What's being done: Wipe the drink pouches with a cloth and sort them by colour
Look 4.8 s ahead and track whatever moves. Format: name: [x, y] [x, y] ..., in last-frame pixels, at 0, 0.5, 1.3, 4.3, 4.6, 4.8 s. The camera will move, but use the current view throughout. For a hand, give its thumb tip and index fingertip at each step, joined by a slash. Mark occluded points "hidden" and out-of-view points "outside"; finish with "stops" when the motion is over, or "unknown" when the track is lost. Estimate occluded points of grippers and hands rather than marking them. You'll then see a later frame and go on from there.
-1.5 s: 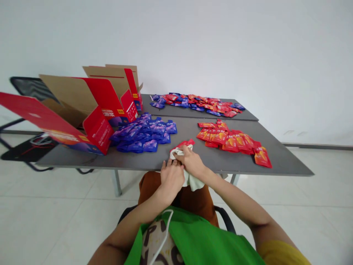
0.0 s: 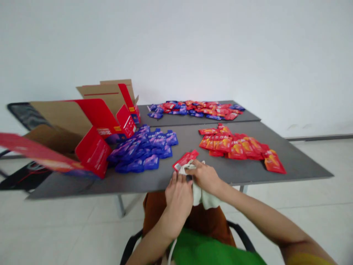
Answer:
white cloth: [201, 188] [196, 186] [199, 184] [206, 177] [205, 177] [197, 176]
red drink pouch: [185, 160] [183, 161] [186, 165] hidden [223, 132] [225, 131]
left hand: [186, 183]/[183, 176] [184, 185]/[181, 177] [182, 169]/[180, 164] unknown
right hand: [192, 174]/[183, 172] [188, 177]/[181, 174] [198, 164]/[195, 157] [188, 172]/[187, 166] [191, 172]/[187, 167] [193, 172]/[188, 168]

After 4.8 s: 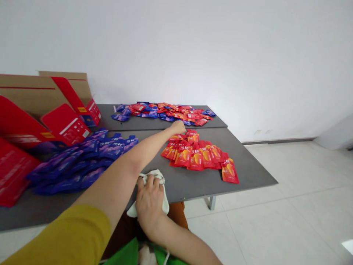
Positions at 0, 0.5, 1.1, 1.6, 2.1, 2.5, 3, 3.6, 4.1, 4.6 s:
white cloth: [150, 191] [150, 192] [149, 199] [154, 179] [152, 179] [152, 201] [158, 199] [163, 195] [169, 204] [163, 198]
red drink pouch: hidden hidden hidden hidden [170, 116] [152, 150] [141, 180] [142, 180] [141, 175] [142, 183]
left hand: [183, 134]/[182, 134] [176, 140]/[173, 139] [166, 124]/[166, 126] [172, 113]/[173, 111] [171, 119]/[173, 120] [146, 143]/[152, 144] [120, 178]/[133, 165] [144, 200]/[143, 185] [143, 193]/[144, 189] [143, 194]/[145, 186]
right hand: [145, 187]/[141, 182] [144, 186]/[141, 183] [147, 186]/[142, 178] [145, 186]/[141, 178] [145, 183]/[143, 178] [148, 185]/[150, 179] [148, 175]/[148, 170] [146, 168]/[146, 164] [153, 188]/[149, 189] [140, 170]/[143, 170]

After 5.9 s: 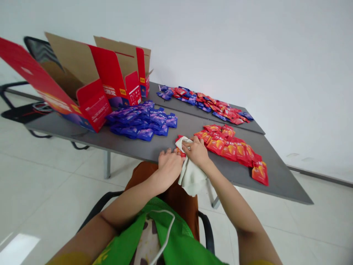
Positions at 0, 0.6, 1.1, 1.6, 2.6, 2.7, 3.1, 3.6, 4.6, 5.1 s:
white cloth: [191, 171] [200, 162] [218, 158] [174, 167] [179, 173] [182, 173] [172, 167] [181, 175] [174, 152] [180, 172]
red drink pouch: [180, 146] [182, 143] [176, 138] [178, 133] [171, 153] [172, 149] [176, 140] [170, 149] [164, 147] [160, 146]
left hand: [182, 157]/[179, 157] [192, 153]/[180, 139] [181, 146]/[177, 141] [172, 144]/[173, 140] [172, 149]/[175, 143] [170, 150]/[173, 142] [171, 152]/[176, 144] [169, 150]/[173, 149] [169, 157]/[172, 155] [158, 147]/[160, 141]
right hand: [183, 146]/[182, 144] [208, 144]/[206, 140] [238, 149]/[233, 142] [171, 143]/[168, 141] [177, 141]/[179, 140] [181, 139]/[184, 138] [166, 154]/[170, 142] [183, 143]/[180, 136] [166, 157]/[167, 142] [182, 147]/[186, 145]

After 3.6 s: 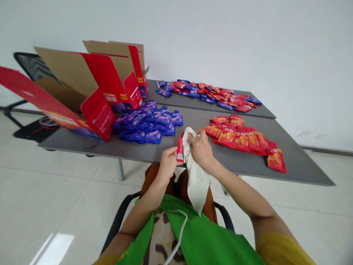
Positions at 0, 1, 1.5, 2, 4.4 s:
white cloth: [196, 174] [186, 152] [194, 170] [191, 167] [193, 145]
red drink pouch: [181, 149] [175, 149] [172, 149] [217, 100] hidden
left hand: [181, 151]/[184, 148] [182, 157]/[184, 155] [171, 151]/[171, 143] [209, 106]/[214, 97] [202, 75]/[201, 76]
right hand: [193, 142]/[188, 135] [179, 159]/[177, 143] [192, 145]/[196, 142] [192, 146]/[192, 143] [196, 154]/[194, 144]

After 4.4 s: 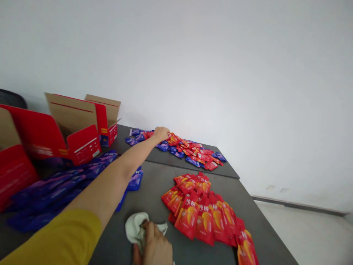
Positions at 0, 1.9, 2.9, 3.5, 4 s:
white cloth: [141, 230] hidden outside outside outside
red drink pouch: [172, 138] [122, 248] [123, 260] [140, 227] [131, 243]
left hand: [169, 134]/[169, 134] [138, 230]/[133, 233] unknown

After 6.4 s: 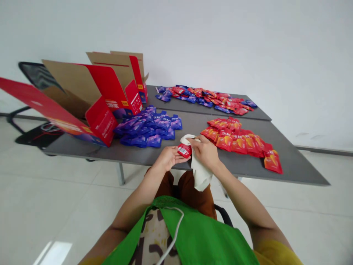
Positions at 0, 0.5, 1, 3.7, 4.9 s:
white cloth: [199, 167] [196, 170] [190, 162] [202, 162] [198, 163]
red drink pouch: [185, 151] [184, 149] [202, 107] hidden hidden
blue drink pouch: hidden hidden hidden [197, 106] [182, 152]
left hand: [183, 149]/[186, 148] [178, 147]/[181, 150] [195, 108]/[195, 113] [198, 105]/[197, 105] [181, 150]/[185, 147]
right hand: [194, 144]/[187, 138] [193, 141]/[191, 140] [184, 153]/[182, 147] [197, 149]/[196, 144] [185, 146]/[182, 141]

